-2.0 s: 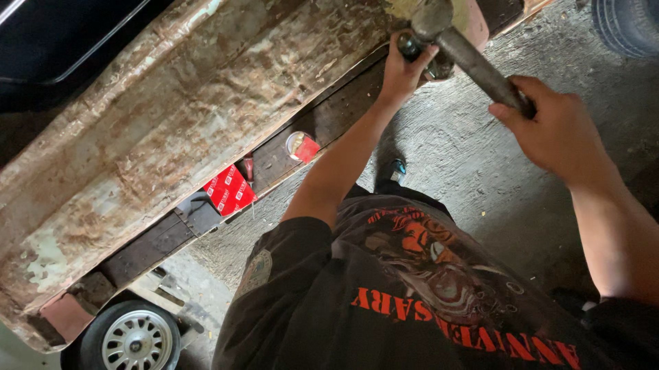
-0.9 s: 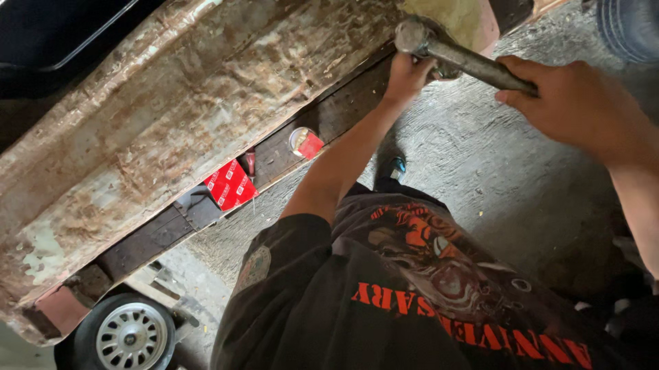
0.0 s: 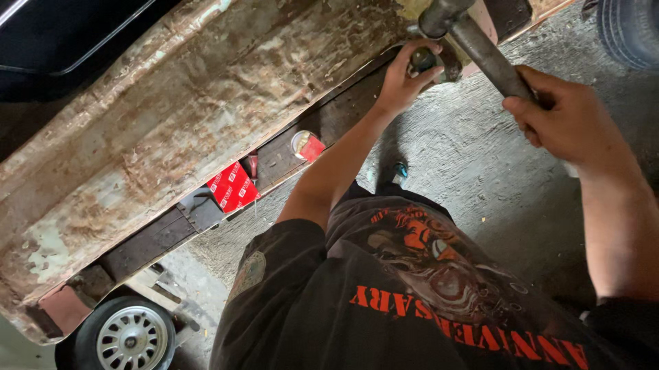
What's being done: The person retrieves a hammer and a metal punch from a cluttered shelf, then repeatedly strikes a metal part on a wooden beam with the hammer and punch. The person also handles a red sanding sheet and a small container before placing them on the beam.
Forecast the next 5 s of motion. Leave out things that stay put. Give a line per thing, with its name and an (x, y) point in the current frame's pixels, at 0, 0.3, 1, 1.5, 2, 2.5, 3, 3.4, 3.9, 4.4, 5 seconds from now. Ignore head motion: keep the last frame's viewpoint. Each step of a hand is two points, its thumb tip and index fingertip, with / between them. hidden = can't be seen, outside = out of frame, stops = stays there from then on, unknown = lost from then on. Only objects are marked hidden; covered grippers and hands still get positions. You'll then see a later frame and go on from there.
metal hammer: (490, 62) (507, 69) (514, 68) (479, 95) (488, 87) (474, 100) (506, 80) (504, 87) (497, 117) (503, 108) (509, 105)
metal punch with dark rounded handle: (422, 60) (433, 59) (439, 64) (428, 71) (429, 64) (427, 67) (425, 69) (434, 81) (432, 83) (420, 73) (422, 84)
left hand: (444, 66)/(440, 44) (453, 70)/(450, 49) (450, 80)/(456, 58) (453, 80)/(454, 51) (453, 76)/(455, 59) (449, 87)/(452, 57) (443, 80)/(446, 62) (451, 96)/(458, 76) (449, 93)/(454, 71) (435, 84)/(439, 64) (440, 96)/(442, 78)
right hand: (509, 104)/(508, 75) (510, 108)/(506, 84) (509, 117)/(507, 96) (499, 148)/(513, 113) (503, 142)/(514, 108) (494, 148)/(501, 116) (518, 139)/(529, 107) (517, 138)/(526, 104) (515, 159)/(525, 129) (508, 155)/(509, 124) (506, 148)/(512, 117)

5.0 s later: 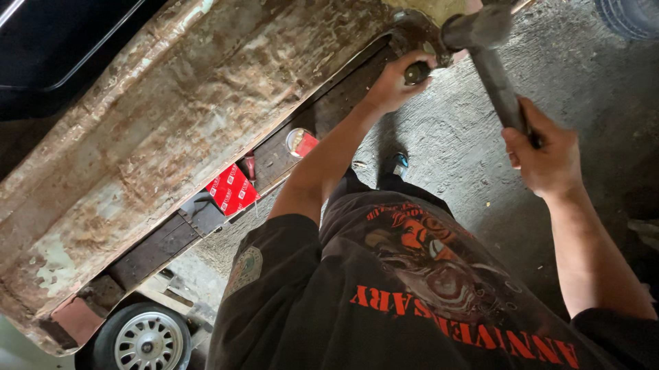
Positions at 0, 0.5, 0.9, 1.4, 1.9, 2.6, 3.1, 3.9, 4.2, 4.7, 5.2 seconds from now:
metal hammer: (499, 88) (476, 105) (482, 96) (414, 115) (363, 97) (356, 89) (371, 79) stops
metal punch with dark rounded handle: (416, 72) (420, 65) (412, 62) (338, 102) (305, 131) (323, 119) (397, 101) (472, 72) (465, 68) (440, 70) (422, 96)
long rusty metal panel: (200, 118) (200, 118) (200, 118) (200, 118) (200, 118) (200, 118) (200, 118) (188, 91) (187, 86) (199, 68) (195, 71)
left hand: (435, 83)/(436, 64) (433, 78)/(435, 47) (427, 77)/(427, 52) (355, 103)/(344, 88) (321, 124)/(308, 115) (342, 124)/(323, 106) (400, 114)/(396, 83) (384, 77)/(385, 37) (378, 76)/(382, 31) stops
right hand: (505, 132)/(510, 99) (493, 145)/(504, 111) (491, 137)/(496, 107) (431, 136)/(433, 112) (382, 109)/(378, 92) (371, 113)/(369, 91) (396, 115)/(401, 90) (461, 63)/(469, 59) (447, 58)/(456, 60) (439, 59)/(442, 79) (401, 114)/(410, 116)

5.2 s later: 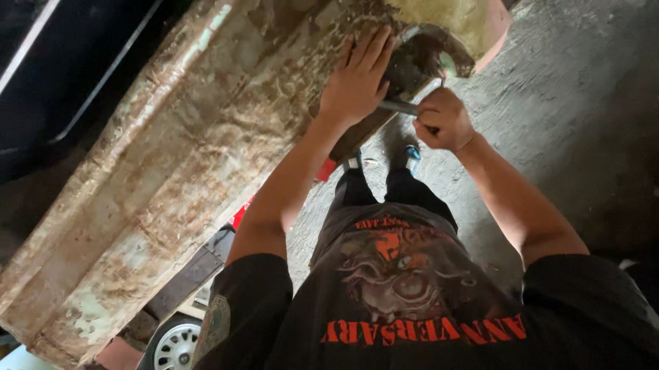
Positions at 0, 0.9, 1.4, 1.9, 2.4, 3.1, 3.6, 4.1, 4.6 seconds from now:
metal punch with dark rounded handle: (438, 105) (435, 108) (429, 106) (427, 104) (433, 101) (430, 110) (490, 86) (439, 112) (424, 108)
left hand: (388, 81)/(390, 38) (379, 80)/(383, 36) (376, 82)/(383, 38) (376, 83)/(381, 41) (375, 84)/(380, 37) (374, 83)/(380, 39) (373, 85)/(382, 41) stops
right hand: (416, 124)/(425, 127) (412, 136)/(425, 134) (407, 129)/(419, 131) (402, 131)/(416, 134) (404, 119)/(417, 122) (405, 134)/(417, 133) (490, 80)/(487, 84) (408, 140)/(427, 141) (398, 138)/(412, 134)

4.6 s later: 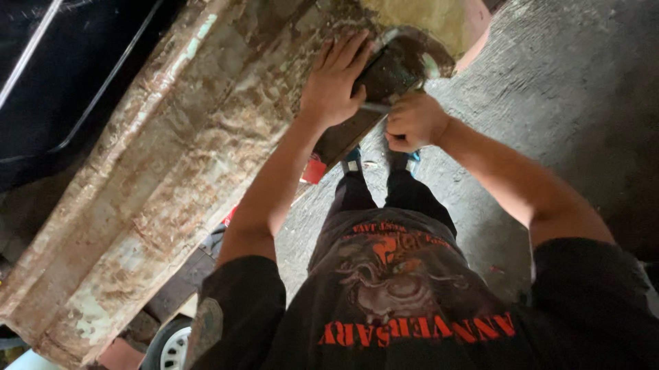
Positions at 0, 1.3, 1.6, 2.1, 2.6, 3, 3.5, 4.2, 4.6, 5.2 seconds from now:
metal punch with dark rounded handle: (414, 108) (413, 106) (414, 107) (417, 105) (427, 107) (457, 88) (471, 76) (452, 81) (425, 81) (427, 75)
left hand: (360, 90)/(367, 44) (361, 86)/(365, 43) (359, 88)/(362, 46) (361, 83)/(364, 40) (362, 87)/(365, 46) (362, 84)/(366, 45) (364, 80)/(369, 42) (365, 78)/(371, 45) (365, 79)/(373, 43) (361, 73)/(368, 43)
right hand: (389, 138)/(403, 134) (394, 123)/(410, 122) (388, 134)/(396, 139) (384, 130)/(393, 135) (405, 131)/(416, 131) (457, 74)/(450, 89) (487, 56)/(475, 65) (442, 82)/(439, 96) (414, 78)/(417, 89) (415, 81)/(423, 88)

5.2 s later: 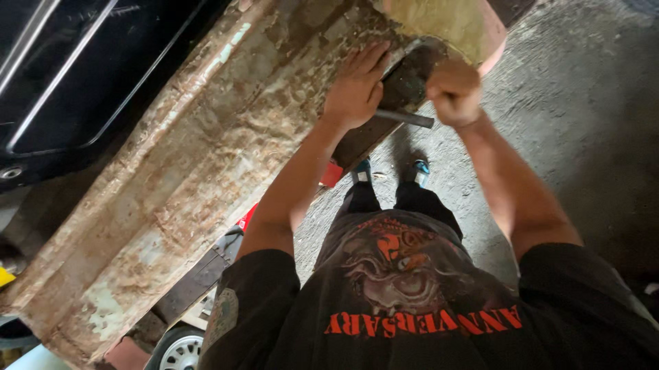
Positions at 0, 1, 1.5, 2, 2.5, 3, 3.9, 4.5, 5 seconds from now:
metal hammer: (393, 116) (393, 116) (393, 116) (393, 116) (393, 116) (387, 115) (379, 118) (415, 130) (440, 147)
metal punch with dark rounded handle: (445, 84) (438, 122) (435, 124) (475, 117) (431, 131) (384, 127) (349, 139) (354, 132) (358, 123)
long rusty metal panel: (218, 142) (226, 139) (225, 139) (231, 137) (231, 148) stops
left hand: (379, 83)/(387, 55) (377, 84)/(386, 57) (374, 87)/(385, 56) (383, 110)/(395, 88) (428, 145)/(432, 112) (392, 139)/(386, 115) (360, 143)/(356, 126) (363, 137)/(358, 119) (366, 126)/(360, 108)
right hand: (433, 90)/(440, 97) (407, 149)/(426, 146) (408, 148)/(427, 144) (471, 120)/(468, 111) (426, 142)/(428, 125) (420, 130)/(422, 109) (404, 134)/(405, 116) (430, 148)/(440, 140) (450, 168)/(467, 168)

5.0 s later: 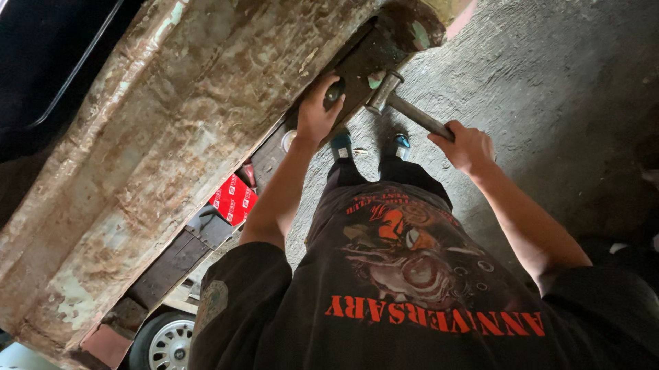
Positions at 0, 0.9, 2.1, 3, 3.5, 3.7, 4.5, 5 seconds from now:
metal hammer: (416, 114) (426, 93) (423, 95) (432, 107) (429, 102) (416, 117) (421, 120) (419, 110)
metal punch with dark rounded handle: (334, 94) (358, 88) (349, 74) stops
left hand: (342, 97)/(335, 77) (365, 94)/(365, 71) (353, 86)/(352, 60) stops
right hand: (430, 138)/(446, 138) (437, 118)/(454, 124) (434, 118)/(448, 130) (443, 125)/(446, 141) (437, 123)/(439, 140) (428, 134)/(433, 149) (434, 137)/(437, 154) (434, 127)/(436, 147)

